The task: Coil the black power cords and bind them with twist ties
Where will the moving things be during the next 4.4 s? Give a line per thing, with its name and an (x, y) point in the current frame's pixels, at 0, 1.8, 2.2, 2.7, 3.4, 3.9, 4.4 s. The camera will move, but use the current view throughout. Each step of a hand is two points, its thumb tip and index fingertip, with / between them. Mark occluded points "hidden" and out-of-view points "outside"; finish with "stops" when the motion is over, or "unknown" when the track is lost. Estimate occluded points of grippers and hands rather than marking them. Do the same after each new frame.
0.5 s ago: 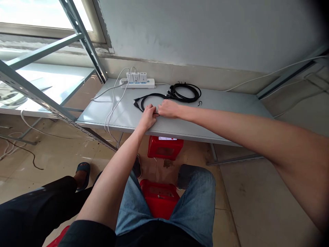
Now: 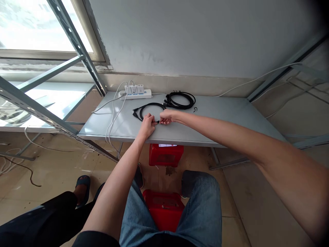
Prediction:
coiled black power cord: (153, 112) (152, 112) (152, 112) (153, 112) (165, 127) (158, 121) (157, 122)
left hand: (155, 123)/(154, 124) (154, 123)/(154, 124) (154, 123)/(153, 124) (153, 121)/(155, 123) (149, 133)/(155, 136) (157, 123)/(163, 118) (157, 134)/(163, 134)

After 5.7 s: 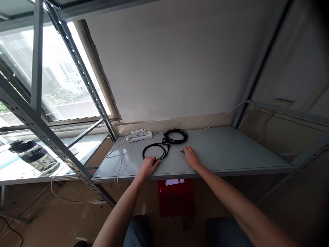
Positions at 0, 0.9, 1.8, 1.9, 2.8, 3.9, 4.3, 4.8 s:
black twist tie: (182, 152) (161, 156) (161, 158) stops
right hand: (189, 153)/(184, 153) (163, 155)/(161, 156) (164, 155)/(164, 159) (163, 156)/(163, 159) (163, 157)/(164, 161) (161, 157)/(158, 157) stops

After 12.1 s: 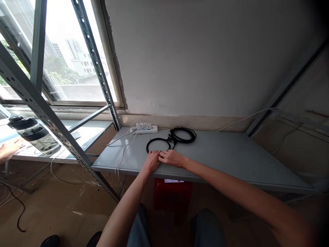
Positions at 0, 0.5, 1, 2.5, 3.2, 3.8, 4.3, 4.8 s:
left hand: (157, 158)/(161, 158) (157, 157)/(161, 158) (160, 156)/(161, 158) (161, 155)/(162, 157) (161, 155)/(161, 158) (161, 155)/(161, 157) (164, 155)/(166, 148) (164, 154)/(164, 146)

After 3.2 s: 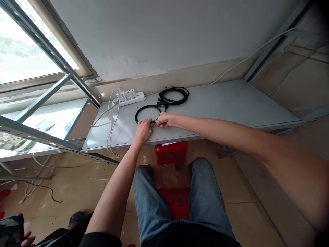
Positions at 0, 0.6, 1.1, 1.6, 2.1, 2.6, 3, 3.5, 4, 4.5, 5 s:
left hand: (152, 124)/(153, 126) (152, 123)/(153, 126) (155, 123)/(156, 115) (154, 122)/(153, 113) (144, 118)/(137, 114) (146, 118)/(140, 113) (142, 118)/(135, 111) (142, 118)/(136, 112) (145, 119)/(139, 113) (151, 120)/(146, 114) (154, 122)/(151, 120)
right hand: (155, 124)/(156, 123) (197, 115)/(196, 107) (199, 117)/(198, 110) (199, 117)/(196, 111) (199, 117)/(198, 110) stops

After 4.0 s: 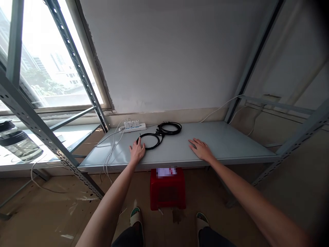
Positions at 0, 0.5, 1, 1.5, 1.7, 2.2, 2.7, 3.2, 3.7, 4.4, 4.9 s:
coiled black power cord: (149, 141) (148, 140) (150, 140) (141, 144) stops
left hand: (143, 143)/(139, 138) (148, 144)/(145, 140) (150, 145)/(149, 145) (149, 149)/(147, 151) stops
right hand: (190, 145)/(190, 141) (190, 145)/(189, 141) (191, 144)/(189, 141) (191, 144)/(190, 140) (190, 146)/(188, 141) (152, 145)/(151, 147) (151, 143)/(152, 146) (154, 144)/(151, 146) (152, 143)/(151, 145) (153, 145)/(151, 146) (151, 142)/(153, 143)

